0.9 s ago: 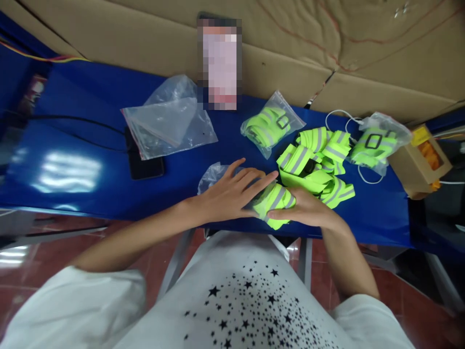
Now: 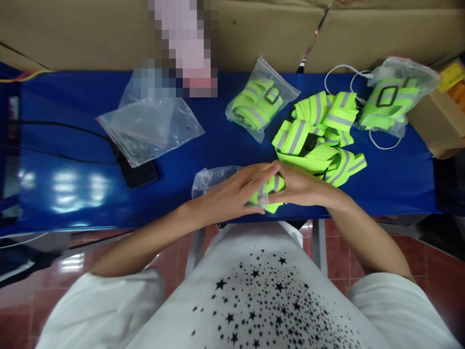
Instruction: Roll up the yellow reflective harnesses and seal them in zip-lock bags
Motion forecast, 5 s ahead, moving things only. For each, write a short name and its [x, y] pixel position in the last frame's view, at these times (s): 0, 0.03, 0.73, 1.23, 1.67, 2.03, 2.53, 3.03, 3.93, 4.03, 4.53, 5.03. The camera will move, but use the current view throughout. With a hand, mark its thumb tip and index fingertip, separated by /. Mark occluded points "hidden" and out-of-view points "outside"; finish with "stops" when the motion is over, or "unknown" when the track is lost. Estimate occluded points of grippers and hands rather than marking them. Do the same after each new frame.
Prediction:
yellow reflective harness: [268, 192] [268, 189] [262, 188] [262, 189] [251, 190] [242, 193] [233, 173] [231, 165] [235, 170] [237, 172] [245, 178] [252, 183]
clear zip-lock bag: [227, 185] [227, 184] [225, 184] [232, 190] [237, 186] [245, 185] [239, 164] [236, 157] [240, 161] [241, 162] [248, 169] [254, 174]
left hand: [266, 213]/[281, 166] [265, 211]/[279, 163] [266, 208]/[273, 153] [265, 215]/[270, 159] [272, 214]/[288, 162] [269, 180]/[271, 141] [233, 147]/[237, 123] [214, 127]/[230, 131] [218, 128]/[232, 123] [219, 130]/[234, 124] [235, 145]/[246, 129] [253, 175]/[255, 134]

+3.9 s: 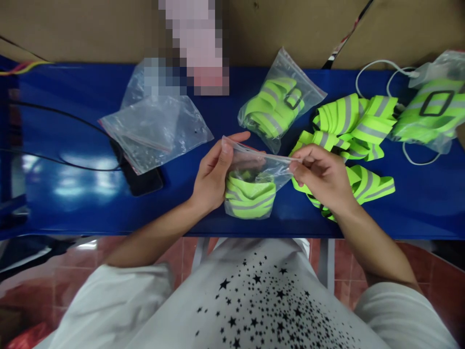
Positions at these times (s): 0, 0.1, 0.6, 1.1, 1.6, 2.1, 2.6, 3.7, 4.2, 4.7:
yellow reflective harness: [250, 196] [252, 198] [262, 205] [269, 212] [272, 219] [272, 218] [269, 221] [291, 93] [287, 96] [296, 81]
clear zip-lock bag: [254, 180] [256, 181] [264, 190] [271, 198] [273, 208] [274, 208] [270, 211] [301, 83] [297, 88] [304, 72]
yellow reflective harness: [347, 178] [347, 178] [347, 178] [347, 178] [347, 178] [347, 178] [347, 178] [347, 178] [347, 178] [339, 186]
left hand: [232, 144]/[247, 136] [233, 146]/[249, 137] [251, 164]/[263, 142] [269, 198]/[274, 149] [275, 210]/[283, 165] [264, 177]/[264, 176] [267, 187]/[269, 183] [290, 94]/[270, 59] [284, 137]/[283, 87] [319, 171]/[347, 143]
right hand: [290, 164]/[294, 167] [290, 165]/[295, 168] [289, 174]/[292, 173] [287, 180]/[291, 179] [284, 183]/[284, 184] [280, 184]/[280, 181] [273, 189]/[273, 184] [431, 174]/[419, 158] [363, 202]/[382, 185] [317, 205]/[336, 178]

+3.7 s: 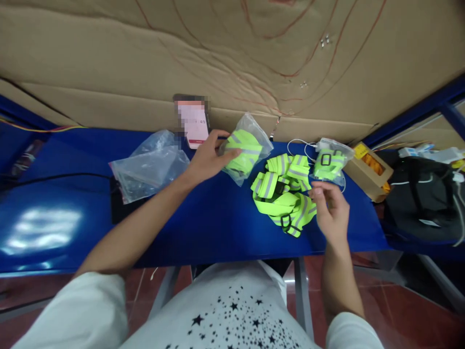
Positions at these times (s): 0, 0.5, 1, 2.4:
yellow reflective harness: [282, 203] [282, 203] [281, 205] [268, 201]
left hand: [240, 153]/[231, 138] [244, 175]/[240, 149] [266, 195]/[276, 177] [251, 206]/[252, 189]
right hand: [317, 191]/[314, 184] [300, 217]/[307, 203] [274, 225]/[281, 201] [270, 205]/[254, 183]

